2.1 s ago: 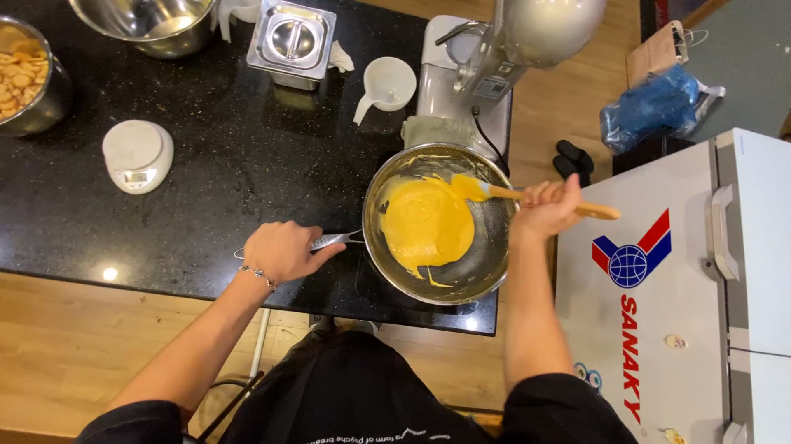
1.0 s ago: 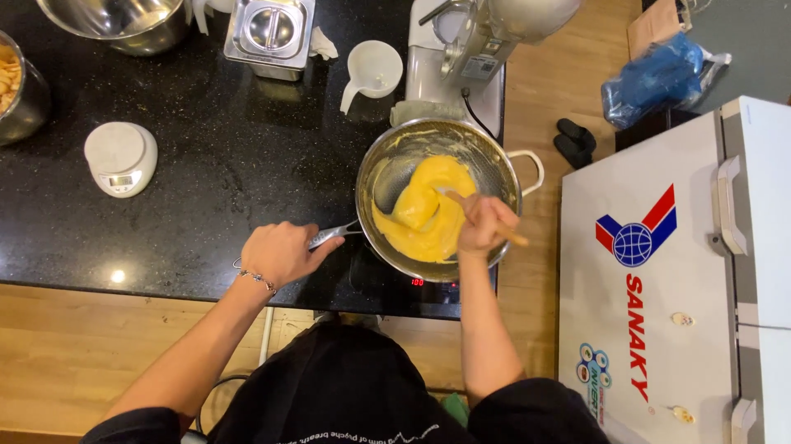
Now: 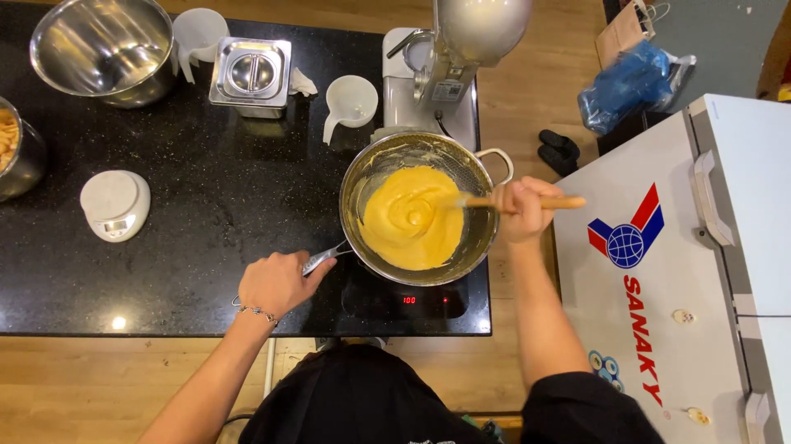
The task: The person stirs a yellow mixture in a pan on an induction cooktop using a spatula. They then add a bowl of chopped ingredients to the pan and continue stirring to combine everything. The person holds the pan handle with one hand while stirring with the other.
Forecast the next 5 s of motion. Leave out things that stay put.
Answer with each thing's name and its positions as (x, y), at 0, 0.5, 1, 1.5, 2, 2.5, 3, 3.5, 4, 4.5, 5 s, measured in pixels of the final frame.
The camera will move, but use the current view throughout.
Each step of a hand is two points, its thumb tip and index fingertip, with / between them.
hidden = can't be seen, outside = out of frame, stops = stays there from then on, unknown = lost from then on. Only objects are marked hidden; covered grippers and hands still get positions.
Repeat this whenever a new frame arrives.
spatula with wooden handle: (507, 202) (484, 219) (477, 223) (465, 222) (459, 233) (458, 234) (453, 227) (450, 231) (530, 204) (502, 248) (501, 242)
left hand: (331, 266)/(303, 278) (335, 266)/(308, 281) (335, 266)/(309, 281) (336, 265)/(312, 279) (333, 261)/(307, 277) (328, 256)/(301, 276) (324, 254)/(299, 270) (326, 257)/(300, 272) (268, 237)/(258, 249) (146, 210)/(145, 206) (11, 178)/outside
right hand: (512, 187)/(521, 214) (492, 202)/(496, 221) (498, 204)/(498, 224) (493, 203)/(493, 229) (461, 222)/(474, 249) (476, 210)/(480, 233) (465, 207)/(456, 214) (465, 211)/(470, 233) (590, 193)/(572, 231) (556, 247)/(531, 243) (522, 270)/(536, 245)

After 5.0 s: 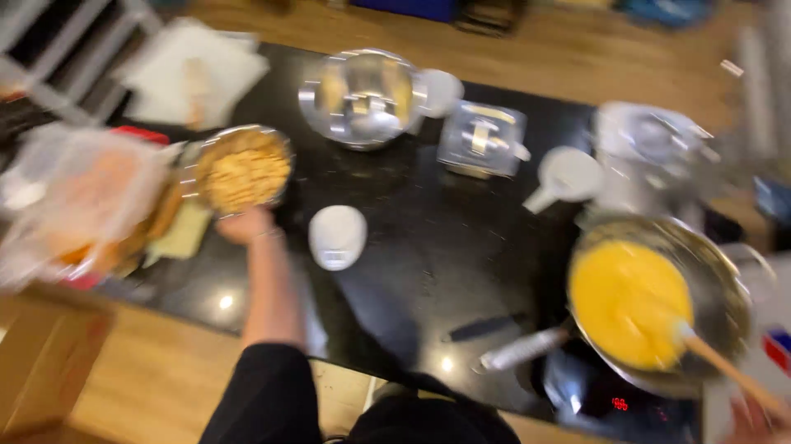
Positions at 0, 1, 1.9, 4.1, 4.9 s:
spatula with wooden handle: (723, 368) (776, 391) outside outside outside
steel mixing bowl for crackers: (241, 170) (645, 260) outside (307, 160) (307, 160)
left hand: (244, 193)/(228, 199) (570, 272)/(573, 279) (690, 298)/(666, 319) (329, 206)/(327, 209) (576, 358)/(534, 361)
right hand: (764, 417)/(779, 386) outside outside outside outside

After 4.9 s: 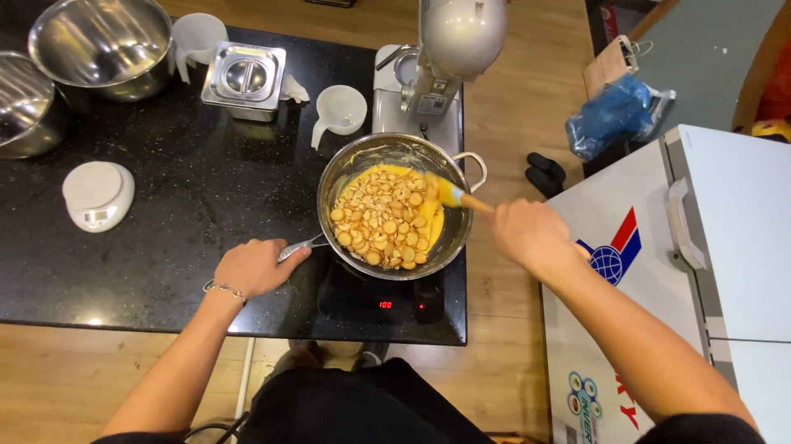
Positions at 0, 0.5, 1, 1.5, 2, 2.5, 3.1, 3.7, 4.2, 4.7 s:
spatula with wooden handle: (504, 217) (455, 214) (467, 256) (424, 296) (421, 245) (443, 240) (460, 234) (449, 238) (405, 252) (441, 216)
right hand: (501, 221)/(508, 233) (460, 220)/(462, 226) (462, 269)/(476, 274) (401, 276)/(408, 292) (410, 251)/(431, 266) (428, 231)/(432, 251) (442, 223)/(454, 249) (438, 233)/(447, 260) (400, 264)/(411, 281) (426, 225)/(437, 233)

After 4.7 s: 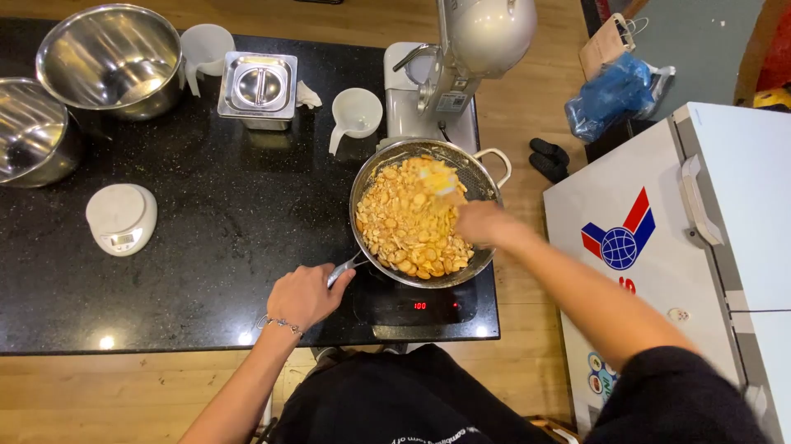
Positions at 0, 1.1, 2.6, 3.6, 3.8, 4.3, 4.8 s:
spatula with wooden handle: (470, 215) (458, 259) (520, 269) (441, 245) (454, 246) (487, 247) (454, 273)
left hand: (349, 275)/(329, 293) (351, 273)/(331, 292) (348, 274)/(329, 292) (348, 275)/(330, 294) (346, 274)/(329, 291) (320, 228)/(319, 216) (318, 193)/(313, 194)
right hand: (457, 225)/(467, 231) (450, 260)/(460, 282) (516, 281)/(527, 293) (430, 228)/(438, 238) (444, 234)/(452, 244) (481, 242)/(481, 267) (447, 259)/(446, 284)

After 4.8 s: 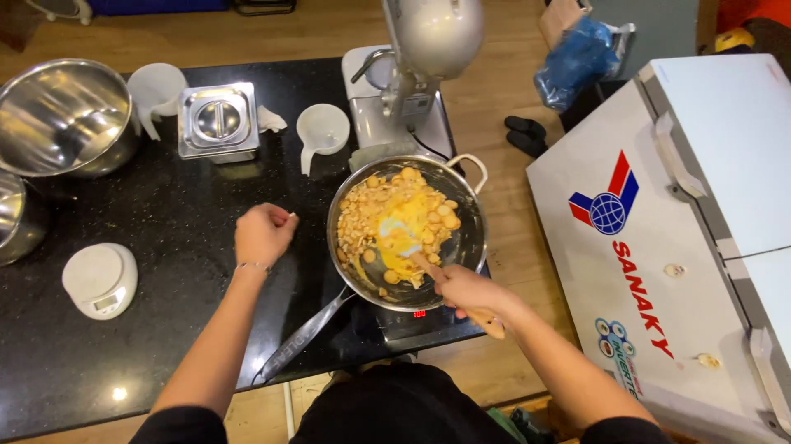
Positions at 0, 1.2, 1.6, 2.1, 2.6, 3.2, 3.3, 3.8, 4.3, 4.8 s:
spatula with wooden handle: (445, 280) (448, 243) (433, 239) (466, 275) (436, 256) (491, 242) (491, 239) (439, 268) (486, 234) (476, 252)
left hand: (295, 222)/(291, 224) (365, 268)/(368, 255) (330, 323)/(311, 346) (333, 310)/(320, 327) (328, 298)/(316, 309) (367, 263)/(375, 247) (361, 271)/(381, 222) (340, 300)/(321, 314) stops
right hand: (436, 267)/(439, 292) (438, 240)/(446, 255) (426, 256)/(435, 266) (459, 277)/(472, 292) (433, 273)/(436, 283) (481, 240)/(490, 262) (483, 236)/(491, 255) (430, 272)/(433, 280) (467, 241)/(473, 255) (472, 259)/(476, 265)

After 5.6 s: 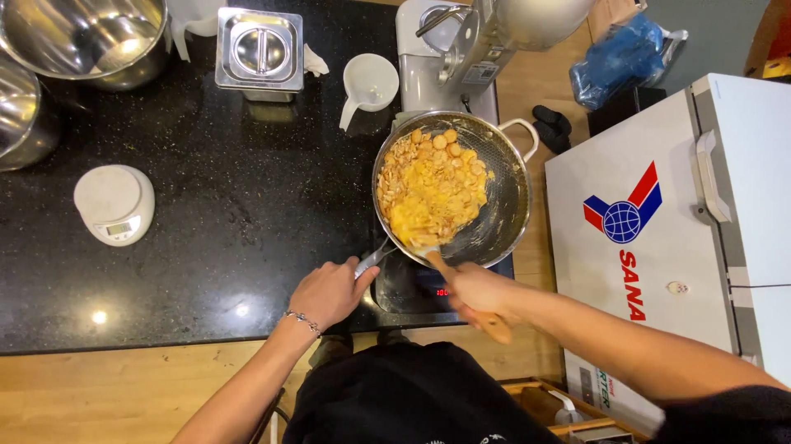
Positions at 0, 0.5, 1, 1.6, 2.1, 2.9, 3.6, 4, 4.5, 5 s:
spatula with wooden handle: (457, 284) (422, 212) (468, 229) (509, 241) (541, 224) (549, 201) (514, 223) (496, 144) (468, 163) (496, 143)
left hand: (375, 271)/(356, 272) (372, 273)/(353, 275) (368, 274)/(347, 283) (370, 274)/(348, 284) (372, 274)/(352, 284) (376, 278)/(354, 289) (371, 268)/(344, 281) (369, 266)/(343, 276) stops
right hand: (448, 272)/(450, 294) (421, 194)/(431, 201) (478, 231)/(466, 243) (496, 244)/(510, 273) (536, 228)/(544, 258) (547, 204)/(552, 222) (525, 229)/(537, 234) (503, 153)/(515, 155) (484, 172)/(501, 171) (504, 147)/(518, 160)

